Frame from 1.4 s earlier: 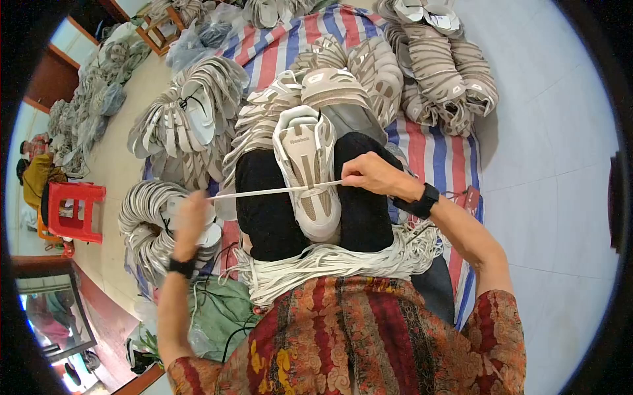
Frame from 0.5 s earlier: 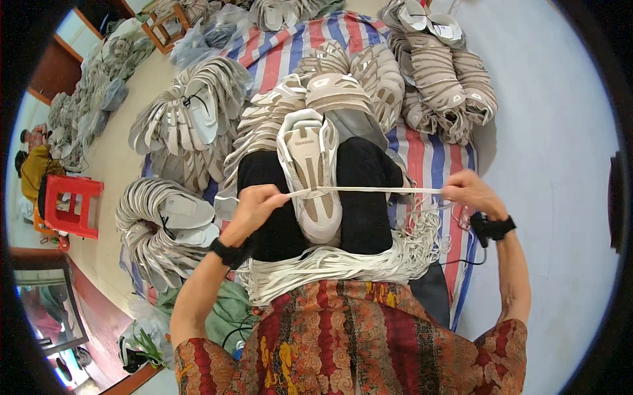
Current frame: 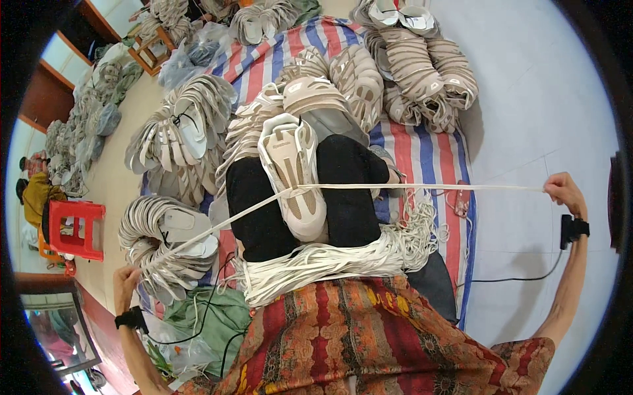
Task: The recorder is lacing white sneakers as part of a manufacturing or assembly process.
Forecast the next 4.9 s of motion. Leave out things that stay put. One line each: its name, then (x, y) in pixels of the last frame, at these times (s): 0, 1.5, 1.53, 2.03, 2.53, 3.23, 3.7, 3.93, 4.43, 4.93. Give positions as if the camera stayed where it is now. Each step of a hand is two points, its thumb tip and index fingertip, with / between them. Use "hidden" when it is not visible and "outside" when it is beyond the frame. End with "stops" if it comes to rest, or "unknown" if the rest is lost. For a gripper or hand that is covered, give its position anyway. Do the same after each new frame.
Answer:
white flat shoelace: (300, 189) (316, 171) (317, 172) (296, 191) (307, 187) stops
left hand: (136, 271)/(136, 281) (119, 380)/(119, 380) (116, 380)/(115, 379) (102, 294)/(101, 284) (288, 163)/(292, 164) (304, 168)/(304, 172) stops

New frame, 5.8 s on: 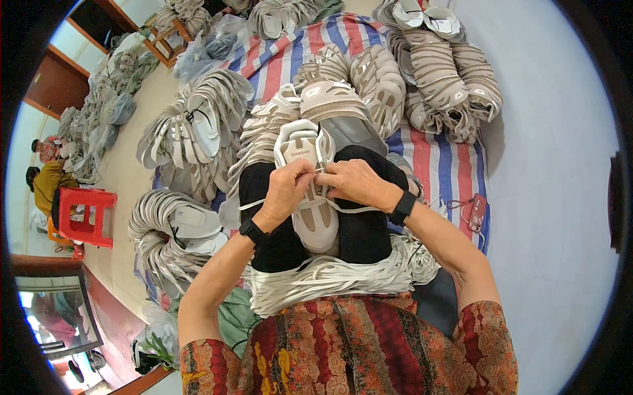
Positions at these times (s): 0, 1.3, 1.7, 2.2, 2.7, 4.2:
left hand: (311, 175)/(310, 170) (301, 203)/(304, 204) (303, 205)/(301, 206) (305, 206)/(302, 214) (302, 206)/(301, 183) (285, 149)/(291, 154)
right hand: (330, 192)/(323, 179) (311, 192)/(310, 193) (315, 203)/(313, 199) (317, 204)/(310, 200) (313, 201)/(316, 196) (307, 156)/(307, 140)

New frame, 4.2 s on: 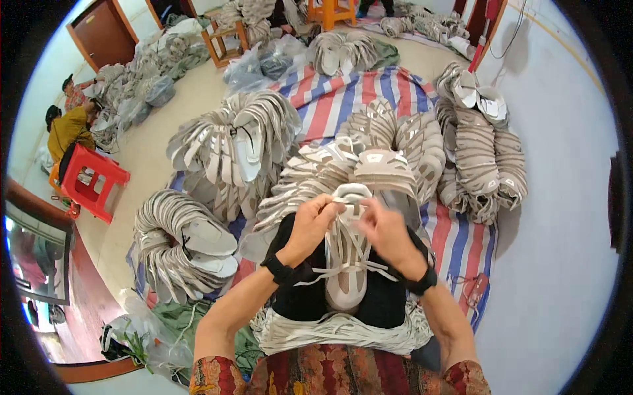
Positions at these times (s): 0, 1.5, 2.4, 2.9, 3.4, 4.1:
white flat shoelace: (346, 267) (346, 265) (353, 264) (351, 261) (357, 271) (363, 273)
left hand: (339, 207)/(342, 214) (334, 189)/(343, 191) (348, 314)/(353, 305) (323, 270)/(323, 260) (335, 276)/(332, 267) (321, 263)/(317, 259)
right hand: (359, 221)/(362, 206) (339, 200)/(337, 206) (429, 174)/(414, 171) unknown

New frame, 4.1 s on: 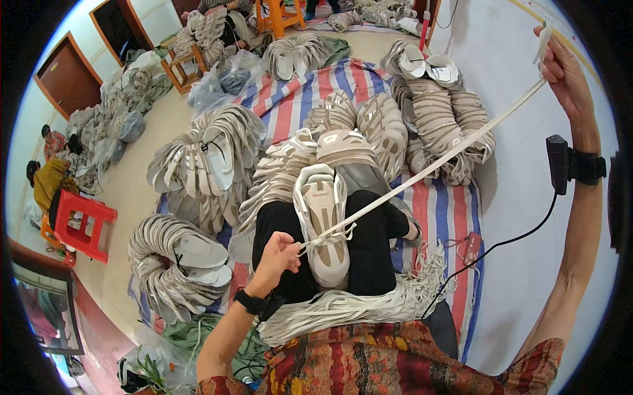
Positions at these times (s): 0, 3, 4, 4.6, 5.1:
left hand: (300, 246)/(295, 244) (294, 207)/(293, 223) (311, 228)/(301, 237) (286, 245)/(282, 247) (114, 309)/(113, 313)
right hand: (550, 33)/(532, 25) (578, 76)/(570, 72) (333, 227)/(336, 233) (361, 225)/(364, 229) (564, 180)/(566, 183)

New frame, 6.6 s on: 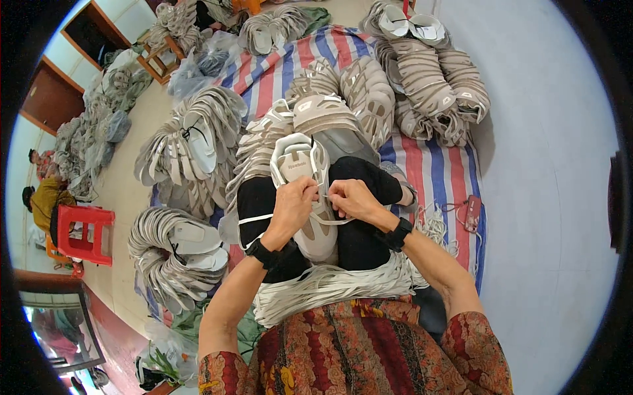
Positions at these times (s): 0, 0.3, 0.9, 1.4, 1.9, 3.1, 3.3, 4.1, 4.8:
white flat shoelace: (320, 219) (317, 217) (302, 217) (301, 215) (303, 222) (310, 214) (309, 214) (314, 203) (310, 206)
left hand: (314, 186)/(316, 189) (308, 185)/(313, 185) (292, 213)/(294, 218) (292, 208)/(291, 209) (301, 206)/(298, 189) (294, 234)/(293, 224) (292, 243)/(288, 234) (302, 217)/(294, 212) (297, 216)/(295, 202)
right hand: (332, 196)/(331, 200) (329, 195)/(329, 200) (307, 202)/(304, 198) (306, 209)/(299, 200) (311, 201)/(308, 199) (365, 172)/(357, 159) (326, 197)/(325, 191) (430, 145)/(432, 143) (335, 182)/(338, 180)

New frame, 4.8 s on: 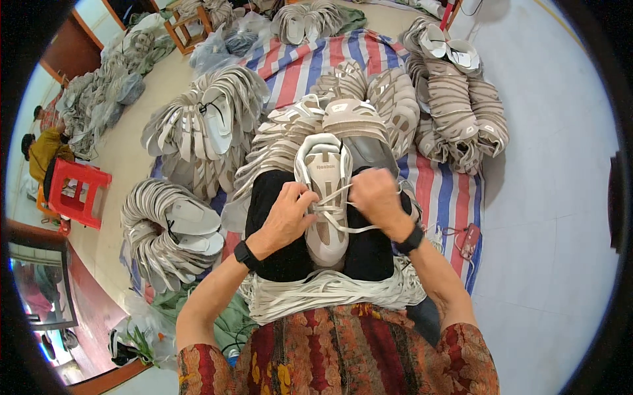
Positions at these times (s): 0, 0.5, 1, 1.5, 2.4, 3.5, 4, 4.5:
left hand: (313, 217)/(314, 203) (340, 197)/(340, 192) (343, 204)/(341, 202) (158, 189)/(154, 190) (262, 182)/(257, 180) (304, 198)/(296, 199) (141, 253)/(142, 258) (93, 294)/(94, 292)
right hand: (357, 190)/(362, 189) (354, 207)/(344, 184) (349, 207)/(353, 190) (345, 201)/(346, 188) (400, 193)/(392, 174) (343, 196)/(351, 202) (525, 179)/(529, 185) (569, 211)/(569, 208)

